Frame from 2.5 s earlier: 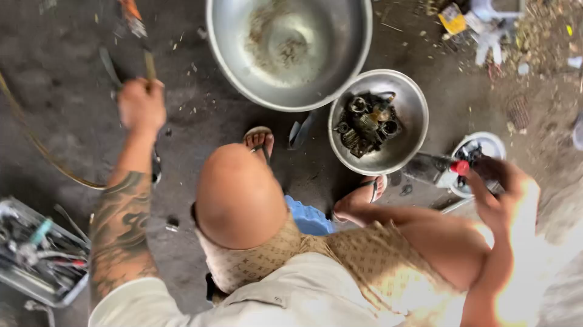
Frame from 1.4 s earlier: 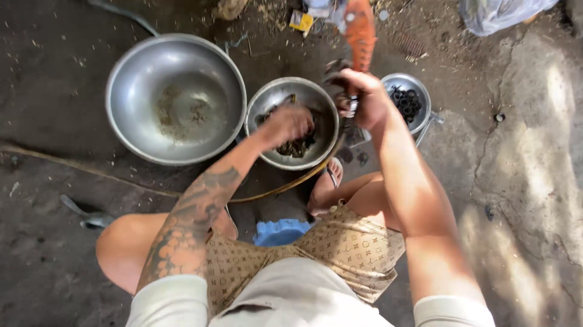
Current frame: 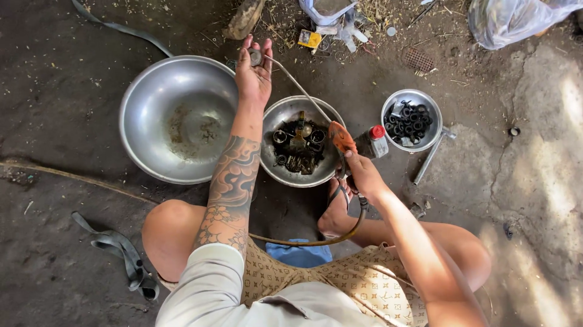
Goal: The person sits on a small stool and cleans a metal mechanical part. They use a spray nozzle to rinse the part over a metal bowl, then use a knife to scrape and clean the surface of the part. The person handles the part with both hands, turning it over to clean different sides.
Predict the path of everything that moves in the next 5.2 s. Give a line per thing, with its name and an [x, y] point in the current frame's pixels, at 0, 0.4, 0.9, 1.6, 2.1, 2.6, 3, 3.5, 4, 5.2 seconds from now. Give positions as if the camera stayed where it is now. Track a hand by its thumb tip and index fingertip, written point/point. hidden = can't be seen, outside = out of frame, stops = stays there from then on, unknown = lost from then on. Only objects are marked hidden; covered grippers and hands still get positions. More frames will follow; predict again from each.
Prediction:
orange spray gun with long nozzle and hose: [342, 139] [331, 142] [326, 146] [329, 144] [324, 148] [322, 150] [324, 150] [335, 142] [348, 146] [325, 155]
small round metal part: [254, 57] [249, 58] [250, 59] [247, 62] [239, 65] [234, 65] [237, 69] [240, 63] [243, 72] [228, 62]
left hand: [242, 50]/[250, 37] [242, 52]/[245, 38] [239, 53]/[246, 40] [235, 57]/[242, 44] [229, 59]/[244, 48] [227, 55]/[240, 45] [234, 58]/[243, 50] [226, 56]/[235, 48] [233, 73]/[242, 52] [220, 67]/[223, 46]
right hand: [349, 151]/[337, 163] [335, 156]/[336, 173] [329, 160]/[336, 175] [332, 159]/[339, 174] [329, 163]/[332, 175] [325, 164]/[328, 175] [327, 164]/[329, 176] [348, 157]/[333, 163] [363, 158]/[353, 174] [336, 170]/[325, 171]

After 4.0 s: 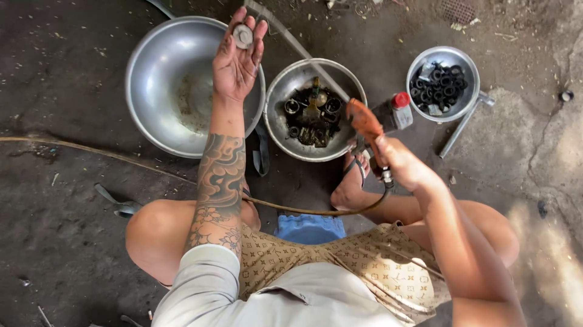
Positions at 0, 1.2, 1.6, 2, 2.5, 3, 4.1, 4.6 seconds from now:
orange spray gun with long nozzle and hose: [363, 121] [336, 132] [400, 97] [406, 115] [414, 123] [452, 110] [377, 105] [371, 105]
small round metal part: [242, 36] [224, 25] [215, 92] [211, 125] [217, 120] stops
left hand: [232, 38]/[242, 11] [216, 32]/[220, 5] [225, 58]/[226, 59] [219, 124]/[212, 122] [228, 121]/[214, 112] [287, 115]/[300, 97] [289, 121]/[295, 101] [327, 145]/[316, 129]
right hand: [380, 136]/[367, 153] [348, 149]/[337, 149] [397, 123]/[387, 115] [394, 135]/[383, 132] [402, 136]/[388, 132] [433, 126]/[436, 117] [374, 112]/[375, 114] [359, 119]/[382, 100]

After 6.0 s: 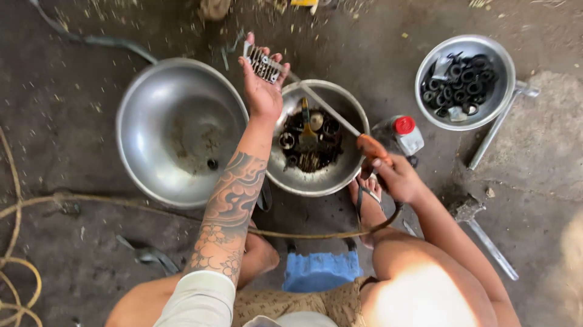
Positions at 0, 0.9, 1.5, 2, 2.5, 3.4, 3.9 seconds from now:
orange spray gun with long nozzle and hose: [373, 149] [350, 145] [351, 146] [348, 146] [350, 145] [363, 151] [350, 152]
finned metal engine part: [263, 64] [270, 63] [260, 53] [252, 48] [255, 50] [263, 68] [235, 56]
left hand: [241, 60]/[249, 38] [254, 51]/[260, 37] [239, 46]/[246, 28] [230, 44]/[238, 24] [233, 44]/[241, 26] [255, 54]/[265, 48] [207, 46]/[218, 27]
right hand: [374, 160]/[372, 175] [351, 157]/[357, 165] [349, 156]/[361, 168] [348, 157]/[361, 169] [349, 155]/[361, 168] [366, 164]/[363, 169] [352, 163]/[364, 174]

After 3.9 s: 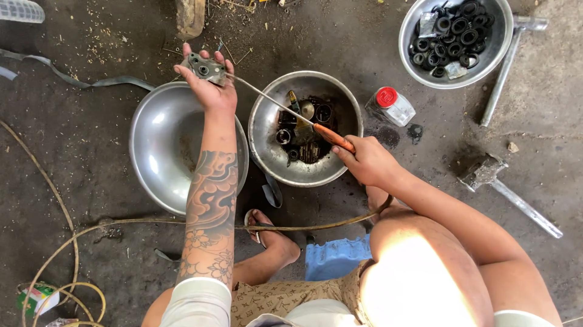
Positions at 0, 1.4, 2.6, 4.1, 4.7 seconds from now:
orange spray gun with long nozzle and hose: [332, 138] [331, 139] [323, 138] [343, 128] [332, 108]
finned metal engine part: [206, 69] [226, 80] [228, 79] [219, 95] [252, 192]
left hand: [175, 67]/[183, 46] [202, 71]/[217, 51] [210, 72]/[218, 56] [191, 94]/[203, 67] [219, 184]/[268, 154]
right hand: [336, 149]/[352, 158] [330, 150]/[347, 157] [325, 151]/[341, 153] [345, 144]/[342, 132] [343, 140]/[354, 101]

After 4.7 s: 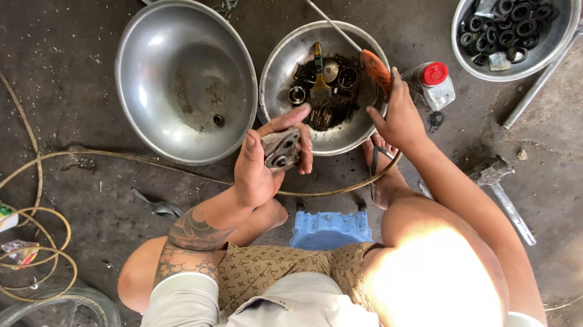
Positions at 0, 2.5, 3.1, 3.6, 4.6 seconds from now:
orange spray gun with long nozzle and hose: [376, 72] hidden [378, 50] stops
finned metal engine part: [281, 150] hidden [207, 183] [200, 225] [208, 234]
small knife: [425, 190] [421, 196] [573, 178] [69, 307] [147, 269]
left hand: [245, 132]/[305, 109] [368, 154]/[363, 142] [207, 188]/[215, 160] [212, 238]/[200, 202] [224, 239]/[215, 216]
right hand: [370, 111]/[395, 69] [415, 219]/[428, 212] [555, 193]/[558, 194] [258, 218]/[258, 201] [254, 227]/[275, 228]

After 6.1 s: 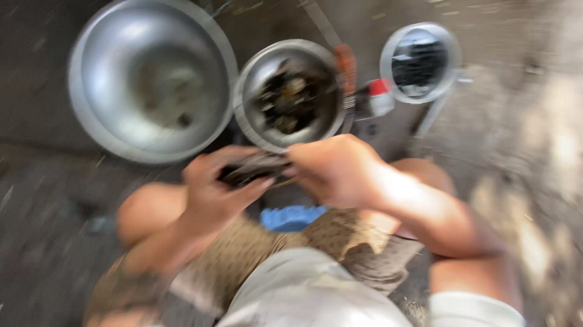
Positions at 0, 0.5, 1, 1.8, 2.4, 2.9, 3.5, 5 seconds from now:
finned metal engine part: [255, 170] hidden hidden [212, 136] [191, 146] [207, 149] [208, 157] [220, 168]
small knife: hidden hidden hidden [252, 124] [260, 143] [274, 150] [277, 170] [284, 172]

